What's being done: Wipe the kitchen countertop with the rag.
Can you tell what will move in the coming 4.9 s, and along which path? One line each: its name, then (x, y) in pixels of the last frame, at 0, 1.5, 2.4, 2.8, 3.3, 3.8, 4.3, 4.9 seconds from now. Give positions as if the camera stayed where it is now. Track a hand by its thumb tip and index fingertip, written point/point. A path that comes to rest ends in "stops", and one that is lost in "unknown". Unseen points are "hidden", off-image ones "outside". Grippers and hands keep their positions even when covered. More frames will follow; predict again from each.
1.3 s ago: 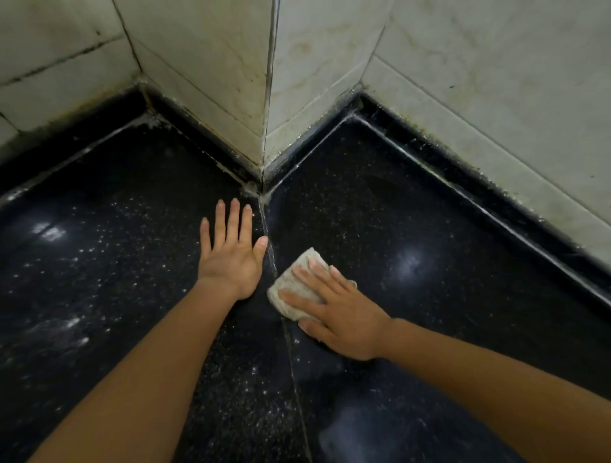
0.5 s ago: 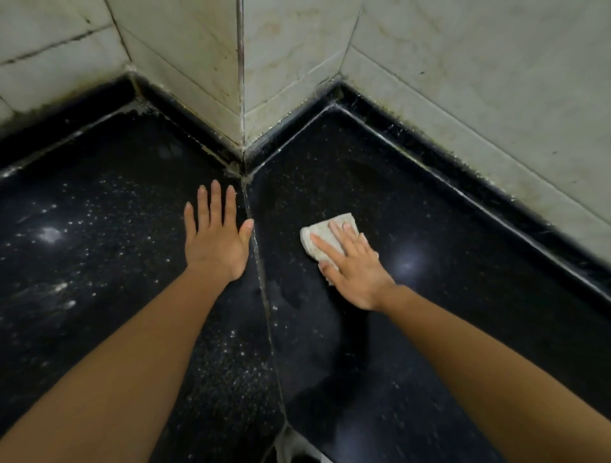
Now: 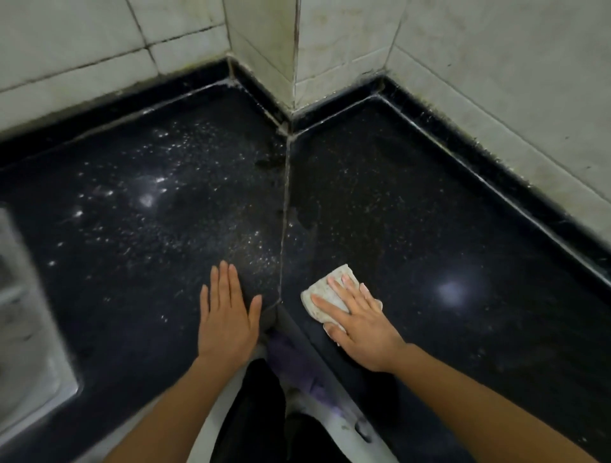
white rag: (332, 296) (305, 217) (416, 294) (327, 301) (497, 419) (314, 291) (278, 174) (256, 192)
left hand: (258, 296)/(227, 266) (235, 317)/(203, 289) (238, 317)/(206, 289) (238, 316)/(207, 289) (238, 317)/(206, 289) (234, 310)/(210, 286) (181, 210)/(146, 194) (179, 193)/(140, 182)
right hand: (327, 322)/(312, 294) (297, 231)/(291, 209) (399, 304)/(405, 278) (308, 321)/(314, 287) (462, 407)/(486, 391) (288, 299)/(306, 271) (261, 184)/(266, 164) (254, 213)/(242, 198)

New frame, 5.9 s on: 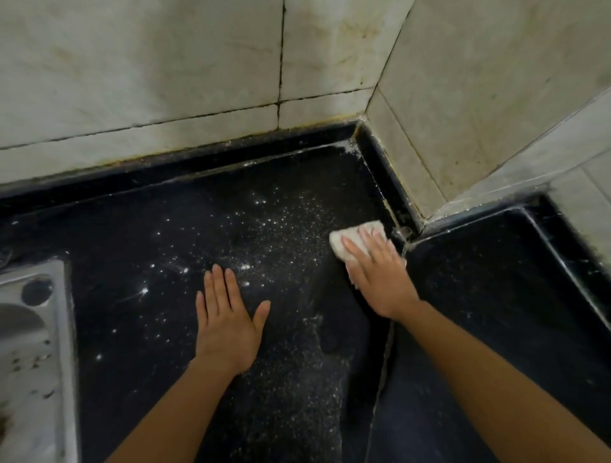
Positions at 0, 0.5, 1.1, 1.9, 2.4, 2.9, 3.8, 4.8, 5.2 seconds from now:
white rag: (358, 242) (336, 233) (346, 180) (344, 200) (303, 187) (345, 169) (328, 168) (304, 202) (267, 289)
left hand: (264, 297)/(223, 268) (265, 297)/(223, 268) (262, 298)/(221, 267) (236, 264)/(196, 235) (165, 238)/(124, 216) stops
right hand: (351, 261)/(347, 233) (322, 253)/(320, 225) (329, 189)/(334, 169) (331, 213)/(332, 191) (288, 205)/(286, 180) (332, 181)/(337, 162) (312, 178)/(317, 158) (286, 218)/(289, 192) (269, 318)/(250, 292)

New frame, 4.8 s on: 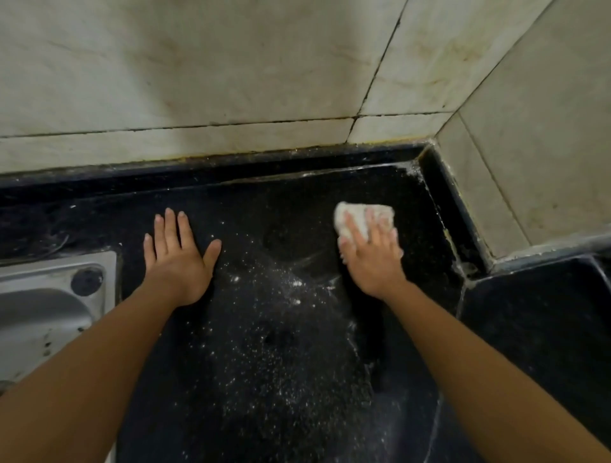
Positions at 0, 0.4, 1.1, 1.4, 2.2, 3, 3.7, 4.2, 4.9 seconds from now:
white rag: (365, 222) (322, 312) (276, 326) (291, 236) (358, 266) outside (396, 348) outside (313, 448)
left hand: (219, 241)/(183, 213) (219, 241)/(183, 213) (217, 241)/(181, 213) (217, 240)/(181, 212) (216, 253)/(182, 223) outside outside stops
right hand: (344, 237)/(348, 209) (323, 345)/(303, 312) (275, 363)/(253, 329) (290, 256)/(278, 230) (345, 281)/(345, 252) outside (368, 364)/(375, 325) outside outside/(290, 435)

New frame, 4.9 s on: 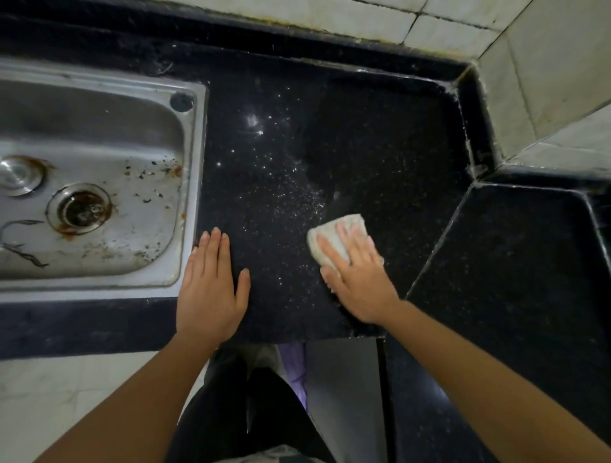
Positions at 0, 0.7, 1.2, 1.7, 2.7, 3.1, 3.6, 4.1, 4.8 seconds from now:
white rag: (338, 241) (322, 202) (396, 184) (320, 241) (376, 313) (281, 303) (299, 226) (225, 289) (247, 167)
left hand: (245, 268)/(220, 236) (243, 268)/(220, 237) (244, 268)/(221, 237) (245, 269)/(220, 237) (216, 270)/(199, 227) (187, 267)/(176, 226) (184, 267)/(176, 224) (174, 266)/(175, 225) (184, 258)/(174, 221)
right hand: (325, 267)/(321, 234) (306, 224)/(309, 193) (377, 194)/(388, 173) (316, 269)/(308, 236) (360, 331)/(375, 297) (247, 320)/(271, 288) (286, 241)/(293, 214) (210, 322)/(208, 286) (234, 187)/(236, 160)

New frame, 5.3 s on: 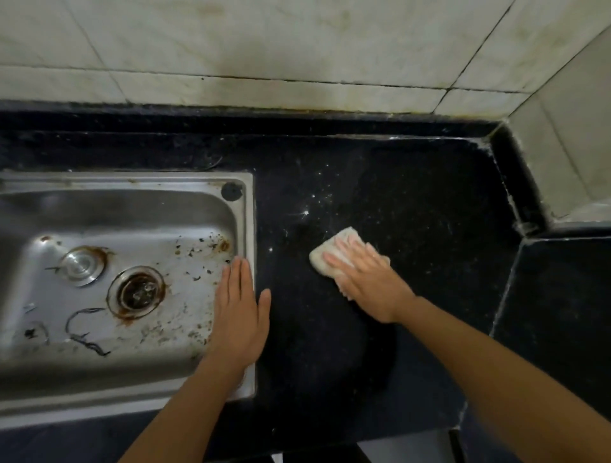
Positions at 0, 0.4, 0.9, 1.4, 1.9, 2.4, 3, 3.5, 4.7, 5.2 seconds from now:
white rag: (338, 252) (373, 182) (357, 230) (356, 171) (381, 184) (320, 177) (335, 152) (299, 191) (282, 193) (311, 249)
left hand: (265, 286)/(239, 257) (270, 272)/(248, 248) (270, 272)/(249, 248) (269, 272)/(248, 248) (269, 272)/(248, 247) (269, 272)/(249, 248) (268, 271)/(247, 247) (267, 272)/(248, 248) (256, 266)/(247, 246) (257, 268)/(247, 247)
right hand: (341, 273)/(330, 247) (356, 194)/(360, 175) (359, 252)/(347, 229) (338, 183)/(342, 164) (371, 194)/(371, 178) (306, 195)/(304, 173) (314, 166)/(321, 146) (300, 209)/(286, 190) (284, 209)/(271, 188) (306, 277)/(295, 247)

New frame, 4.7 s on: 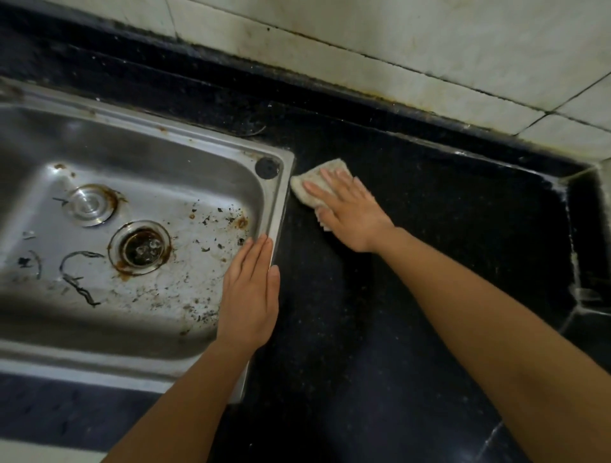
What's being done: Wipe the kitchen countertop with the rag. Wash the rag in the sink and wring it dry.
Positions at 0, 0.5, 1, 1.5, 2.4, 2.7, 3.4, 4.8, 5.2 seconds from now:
white rag: (322, 185) (338, 258) (453, 245) (371, 328) (247, 437) (242, 451) (53, 174) (19, 148) (19, 153)
left hand: (274, 264)/(268, 236) (275, 265)/(268, 237) (274, 265)/(268, 238) (272, 267)/(270, 239) (245, 304)/(265, 267) (221, 332)/(244, 293) outside outside outside
right hand: (320, 204)/(310, 177) (325, 288)/(321, 251) (437, 258)/(441, 233) (346, 347)/(361, 306) outside/(231, 413) (231, 445)/(239, 417) (48, 168)/(57, 162) (6, 126)/(32, 123) (8, 134)/(32, 130)

